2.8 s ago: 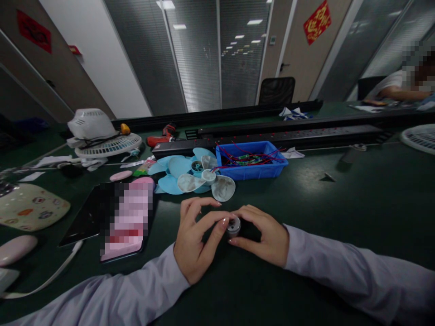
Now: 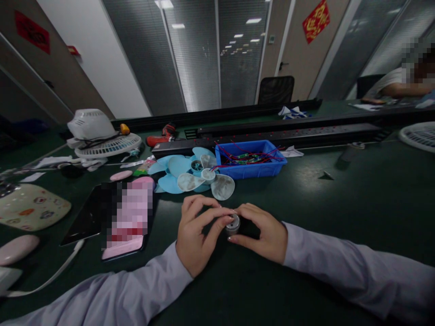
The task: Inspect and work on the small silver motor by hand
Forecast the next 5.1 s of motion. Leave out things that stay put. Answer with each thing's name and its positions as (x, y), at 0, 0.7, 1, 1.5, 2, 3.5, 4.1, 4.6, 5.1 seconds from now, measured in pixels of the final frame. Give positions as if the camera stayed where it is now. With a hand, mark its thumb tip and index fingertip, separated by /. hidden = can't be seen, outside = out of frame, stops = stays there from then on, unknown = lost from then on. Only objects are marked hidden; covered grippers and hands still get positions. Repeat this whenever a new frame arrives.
left hand: (224, 215)/(233, 211) (232, 226)/(232, 213) (230, 225)/(233, 214) (232, 228)/(237, 211) (226, 225)/(234, 214) (201, 236)/(203, 230) (225, 215)/(233, 213) (220, 215)/(231, 214) (219, 217)/(236, 211)

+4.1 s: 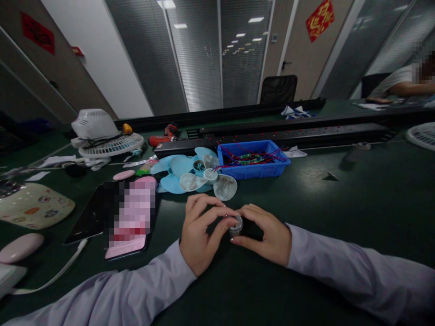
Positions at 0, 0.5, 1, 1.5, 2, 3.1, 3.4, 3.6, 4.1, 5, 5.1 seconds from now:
tiny metal nut: hidden hidden hidden hidden hidden (210, 236) (224, 217) (232, 217) hidden hidden hidden
left hand: (228, 215)/(236, 214) (222, 216)/(233, 215) (222, 218)/(238, 212) (226, 220)/(240, 214) (233, 220)/(237, 217) (207, 239)/(209, 231) (217, 218)/(223, 213) (227, 218)/(233, 213) (220, 218)/(233, 211) (225, 221)/(235, 212) (228, 221)/(235, 215)

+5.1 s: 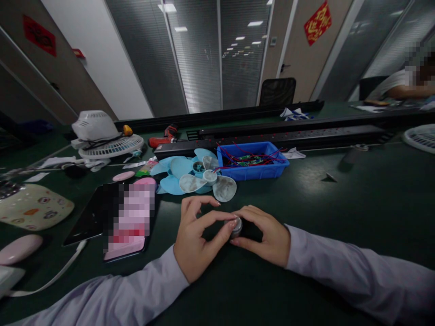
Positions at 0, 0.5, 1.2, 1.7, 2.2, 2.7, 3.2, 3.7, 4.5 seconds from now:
left hand: (228, 222)/(235, 216) (206, 220)/(213, 215) (208, 223)/(213, 219) (228, 217)/(235, 214) (222, 222)/(235, 216) (223, 223)/(233, 221) (224, 221)/(235, 221) (235, 239)/(237, 222) (231, 220)/(233, 217)

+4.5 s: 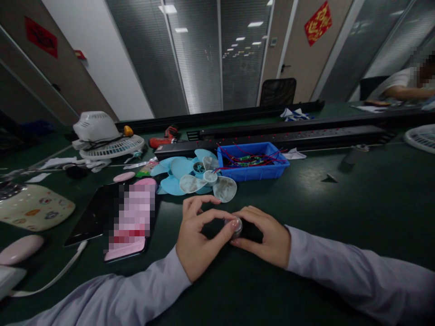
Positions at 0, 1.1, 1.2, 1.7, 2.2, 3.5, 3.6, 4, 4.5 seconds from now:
left hand: (231, 221)/(234, 218) (203, 242)/(205, 234) (205, 232)/(209, 226) (226, 221)/(234, 216) (221, 221)/(235, 216) (231, 220)/(237, 220) (230, 217)/(238, 218) (203, 236)/(207, 233) (199, 244)/(202, 237)

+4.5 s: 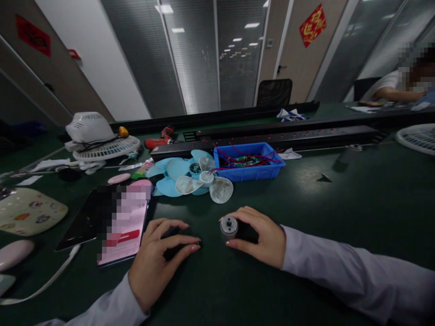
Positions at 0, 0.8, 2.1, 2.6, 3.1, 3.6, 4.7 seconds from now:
tiny metal nut: hidden (228, 221) hidden hidden hidden (207, 238) hidden
left hand: (195, 246)/(198, 239) (220, 222)/(227, 218) (218, 225)/(230, 220) (227, 223)/(232, 219) (194, 243)/(199, 237) (201, 241)/(206, 234) (218, 221)/(229, 216)

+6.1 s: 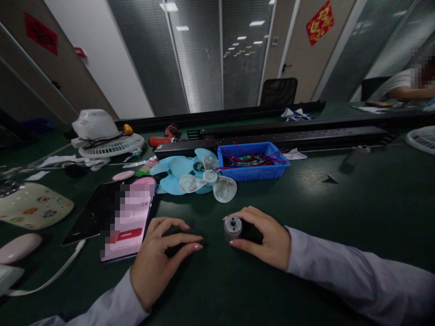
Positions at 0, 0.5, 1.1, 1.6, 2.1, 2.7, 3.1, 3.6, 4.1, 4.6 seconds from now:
tiny metal nut: (202, 242) (234, 219) hidden hidden hidden (206, 229) (201, 250) (222, 221) (232, 220) hidden
left hand: (199, 243)/(201, 235) (226, 219)/(233, 215) (221, 223)/(236, 214) (224, 221)/(238, 212) (228, 224)/(235, 218) (198, 234)/(204, 226) (201, 254)/(204, 242) (216, 225)/(221, 219) (226, 221)/(232, 217) (228, 225)/(236, 219)

